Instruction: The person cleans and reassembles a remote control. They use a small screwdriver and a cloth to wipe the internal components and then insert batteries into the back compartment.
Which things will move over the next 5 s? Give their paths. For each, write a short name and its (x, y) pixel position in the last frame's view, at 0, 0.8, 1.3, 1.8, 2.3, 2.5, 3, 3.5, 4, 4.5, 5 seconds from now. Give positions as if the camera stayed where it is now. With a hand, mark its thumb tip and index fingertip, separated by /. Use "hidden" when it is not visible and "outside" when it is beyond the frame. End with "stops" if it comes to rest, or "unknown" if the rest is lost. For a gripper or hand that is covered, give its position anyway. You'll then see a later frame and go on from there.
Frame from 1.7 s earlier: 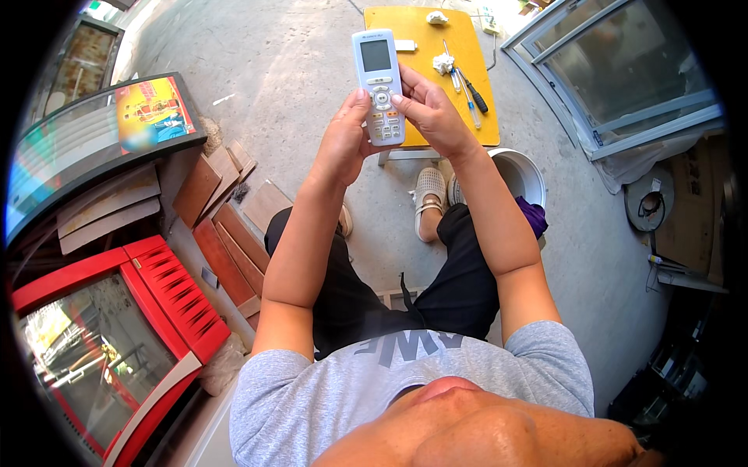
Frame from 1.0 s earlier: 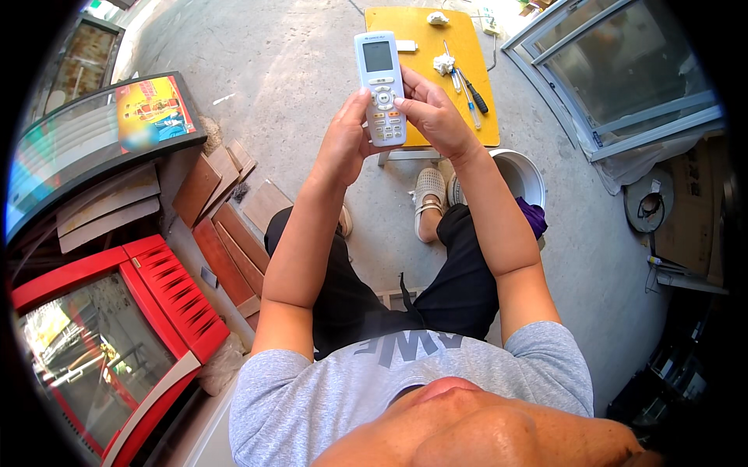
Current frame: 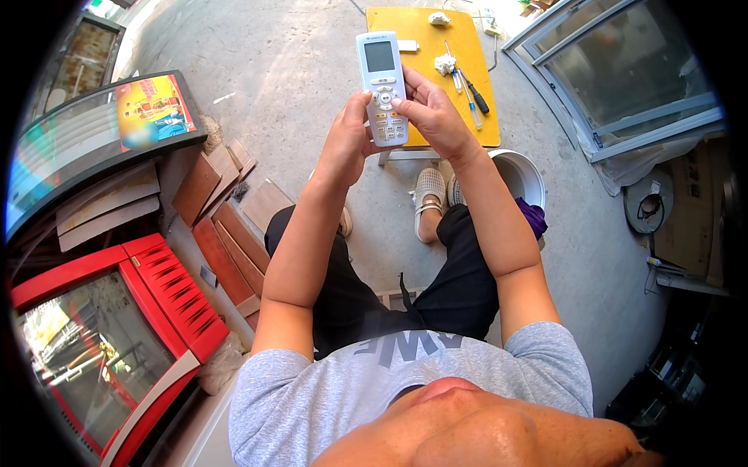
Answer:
white remote control: (382, 89) (381, 89) (382, 89) (385, 88) (385, 90) (388, 89) (387, 89) (388, 89) (385, 90) (392, 84) (397, 81)
left hand: (364, 92)/(388, 94) (362, 92)/(386, 93) (363, 92)/(384, 93) (368, 91)/(387, 92) (368, 93)/(388, 92) (371, 94)/(390, 91) (371, 94)/(389, 87) (370, 92)/(392, 90) (401, 117)/(389, 92) (410, 122)/(394, 87) (397, 105)/(400, 80)
right hand: (395, 100)/(381, 69) (394, 102)/(382, 67) (388, 108)/(381, 66) (391, 100)/(386, 67) (390, 98)/(387, 67) (394, 94)/(389, 68) (392, 92)/(388, 68) (411, 77)/(390, 66) (411, 76)/(388, 65) (418, 72)/(394, 59) (427, 70)/(401, 54)

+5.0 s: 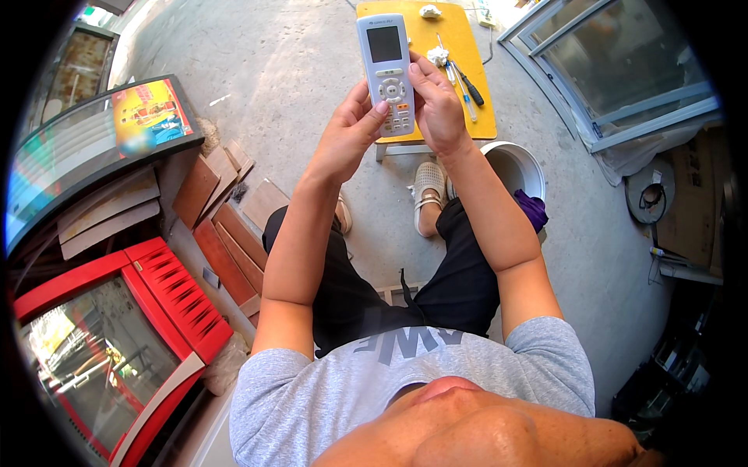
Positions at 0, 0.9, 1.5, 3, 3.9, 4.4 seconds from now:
white remote control: (387, 76) (388, 79) (414, 101) (404, 77) stops
left hand: (388, 100)/(390, 75) (407, 126)/(394, 87) (429, 153)/(414, 110) (381, 95)/(390, 87) (401, 107)/(395, 92) (403, 105)/(397, 95)
right hand: (417, 63)/(390, 49) (403, 66)/(399, 43) (446, 40)/(430, 50) (434, 49)/(426, 49) (439, 51)/(430, 49) (432, 52)/(427, 49)

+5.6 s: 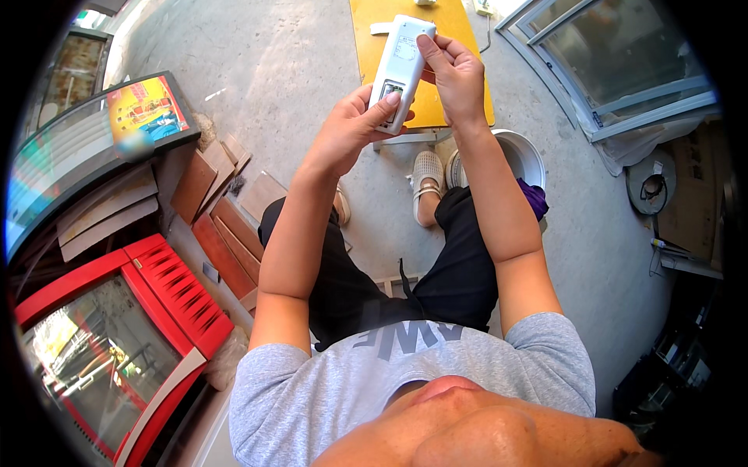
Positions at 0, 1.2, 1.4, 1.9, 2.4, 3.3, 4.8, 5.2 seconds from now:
white remote control: (400, 74) (400, 73) (399, 77) (361, 73) (357, 73) (367, 77) stops
left hand: (391, 89)/(404, 92) (364, 77)/(413, 75) (367, 79)/(411, 75) (334, 74)/(371, 68) (327, 77)/(365, 67) (344, 78)/(372, 71) (357, 86)/(367, 70) (341, 83)/(363, 67)
right hand: (424, 38)/(419, 39) (441, 35)/(413, 33) (437, 36)/(407, 37) (375, 86)/(363, 64) (373, 90)/(358, 62) (374, 79)/(367, 72) (376, 89)/(368, 63) (372, 92)/(366, 65)

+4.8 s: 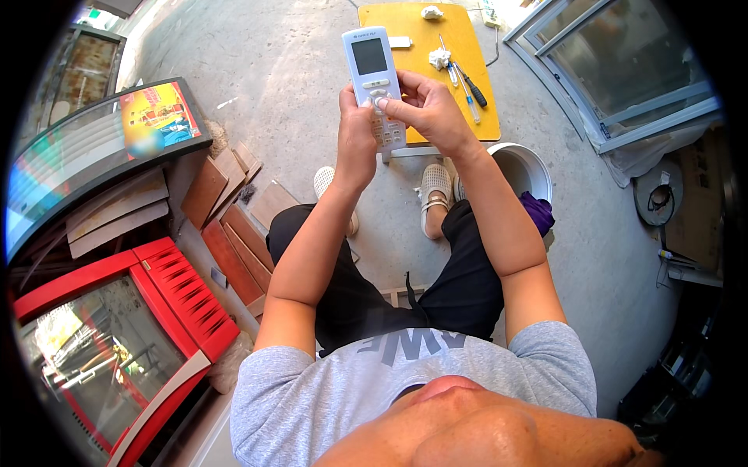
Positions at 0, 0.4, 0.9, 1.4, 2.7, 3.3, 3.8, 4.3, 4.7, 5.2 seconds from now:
left hand: (364, 102)/(374, 85) (349, 98)/(370, 82) (339, 95)/(365, 84) (343, 94)/(368, 85) (341, 97)/(366, 82) (345, 99)/(367, 87) (345, 98)/(370, 89) (347, 99)/(372, 91) (347, 99)/(369, 90) (362, 100)/(376, 91)
right hand: (382, 104)/(375, 78) (379, 107)/(373, 80) (371, 108)/(367, 79) (375, 115)/(367, 78) (382, 105)/(367, 79) (383, 104)/(366, 86) (382, 103)/(367, 89) (384, 107)/(367, 93) (385, 106)/(365, 93) (382, 106)/(371, 86)

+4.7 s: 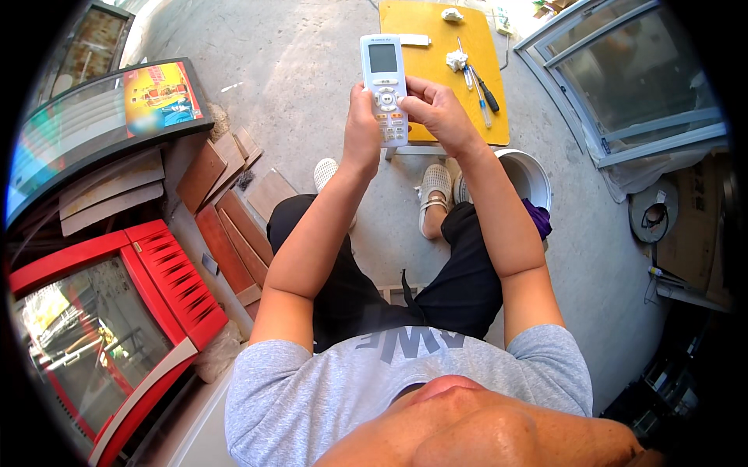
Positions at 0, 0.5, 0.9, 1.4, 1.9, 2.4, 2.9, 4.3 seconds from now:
left hand: (364, 91)/(386, 84) (380, 93)/(393, 86) (382, 93)/(394, 86) (364, 84)/(402, 84) (367, 82)/(400, 83) (347, 79)/(392, 77) (338, 77)/(384, 74) (367, 77)/(393, 80)
right hand: (402, 101)/(383, 86) (400, 101)/(389, 80) (396, 103)/(387, 79) (394, 99)/(385, 84) (399, 84)/(389, 83) (405, 80)/(381, 81) (386, 106)/(380, 76) (399, 77)/(398, 53)

